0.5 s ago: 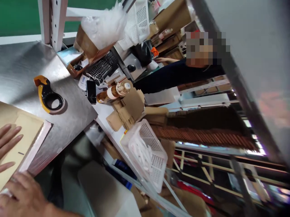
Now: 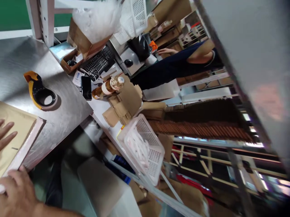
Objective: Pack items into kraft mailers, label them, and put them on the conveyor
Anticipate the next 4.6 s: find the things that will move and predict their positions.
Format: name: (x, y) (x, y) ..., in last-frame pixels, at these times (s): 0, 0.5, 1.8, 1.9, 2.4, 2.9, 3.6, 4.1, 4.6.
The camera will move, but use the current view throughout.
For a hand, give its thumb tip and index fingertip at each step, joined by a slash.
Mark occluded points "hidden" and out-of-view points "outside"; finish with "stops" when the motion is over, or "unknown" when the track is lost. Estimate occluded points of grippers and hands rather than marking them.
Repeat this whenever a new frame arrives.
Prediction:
kraft padded mailer: (10, 134) outside outside outside outside outside outside outside outside
white adhesive backing strip: (2, 189) (4, 182) (147, 153) hidden hidden hidden hidden hidden hidden
right hand: outside outside (138, 148)/(135, 143) (99, 159)/(98, 149) (22, 150)/(36, 129) (27, 139)/(37, 122) (27, 137)/(40, 121) (3, 149)/(28, 123) (11, 184)/(23, 160)

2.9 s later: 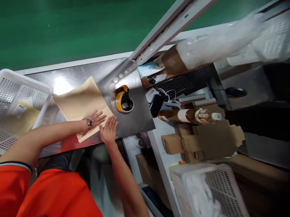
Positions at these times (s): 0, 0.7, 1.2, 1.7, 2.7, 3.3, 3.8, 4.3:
small yellow packet: (20, 118) (20, 118) (7, 128) (22, 118) (18, 123) stops
left hand: (92, 131)/(104, 119) (87, 156)/(89, 138) (34, 129)/(39, 120) (29, 121)/(20, 116) (83, 129)/(90, 122) (82, 130)/(89, 121) (82, 129)/(89, 121) (88, 125)/(95, 120)
right hand: (100, 124)/(110, 117) (100, 123)/(110, 116) (96, 125)/(106, 115) (91, 145)/(94, 135) (88, 134)/(88, 132) (90, 139)/(87, 137) (85, 142)/(85, 143) (100, 128)/(98, 126)

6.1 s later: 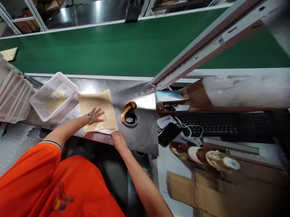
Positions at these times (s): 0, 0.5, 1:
right hand: (113, 136)/(111, 138) (109, 138)/(103, 131) (103, 139)/(99, 135)

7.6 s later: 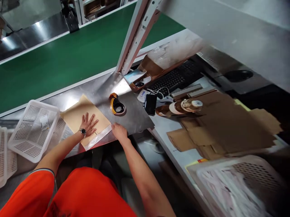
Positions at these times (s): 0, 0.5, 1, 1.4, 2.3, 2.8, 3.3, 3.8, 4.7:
yellow and black tape dispenser: (117, 105) (117, 105) (117, 105) (117, 105) (116, 106) (100, 138) (91, 140) (89, 137) (113, 134)
left hand: (96, 129)/(98, 120) (96, 130)/(99, 121) (102, 145)/(102, 133) (99, 151)/(100, 139) (79, 143)/(78, 138) (84, 133)/(90, 138) unknown
right hand: (111, 125)/(113, 127) (109, 123)/(108, 122) unknown

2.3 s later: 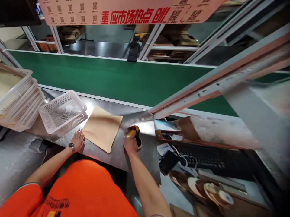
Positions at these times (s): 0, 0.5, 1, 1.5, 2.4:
yellow and black tape dispenser: (134, 136) (106, 151) (96, 147) (94, 144) (116, 157)
left hand: (83, 141)/(85, 137) (95, 137)/(97, 144) unknown
right hand: (126, 136)/(136, 133) (111, 153)/(107, 147) (96, 156)/(96, 144) (96, 150)/(95, 141) (119, 162)/(116, 153)

